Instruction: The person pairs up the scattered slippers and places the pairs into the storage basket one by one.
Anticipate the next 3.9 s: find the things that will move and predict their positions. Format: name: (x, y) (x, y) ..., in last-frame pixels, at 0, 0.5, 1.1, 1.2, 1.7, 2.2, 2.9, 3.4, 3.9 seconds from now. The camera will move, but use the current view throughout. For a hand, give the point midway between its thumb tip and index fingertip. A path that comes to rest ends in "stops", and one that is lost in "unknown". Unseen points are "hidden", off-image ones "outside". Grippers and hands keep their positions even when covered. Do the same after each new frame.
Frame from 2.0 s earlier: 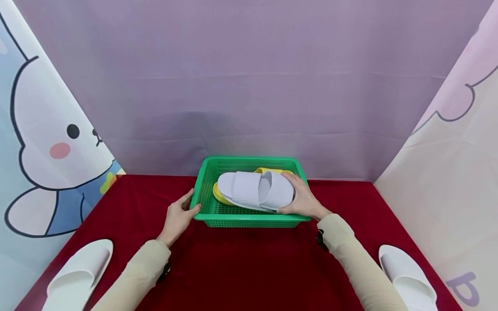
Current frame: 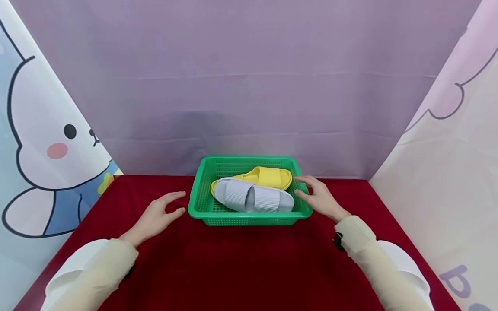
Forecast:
white slipper: (72, 270) (72, 270) (72, 270) (72, 270) (75, 279) (76, 278) (95, 277) (101, 276) (128, 239)
white slipper: (409, 272) (409, 272) (409, 272) (409, 272) (403, 280) (404, 281) (397, 279) (396, 276) (371, 251)
left hand: (184, 202) (142, 231) (90, 264) (90, 267) (90, 275) (88, 285) (103, 276) (105, 273) (115, 239)
right hand: (293, 186) (335, 214) (372, 246) (375, 250) (385, 260) (396, 263) (389, 261) (393, 258) (383, 231)

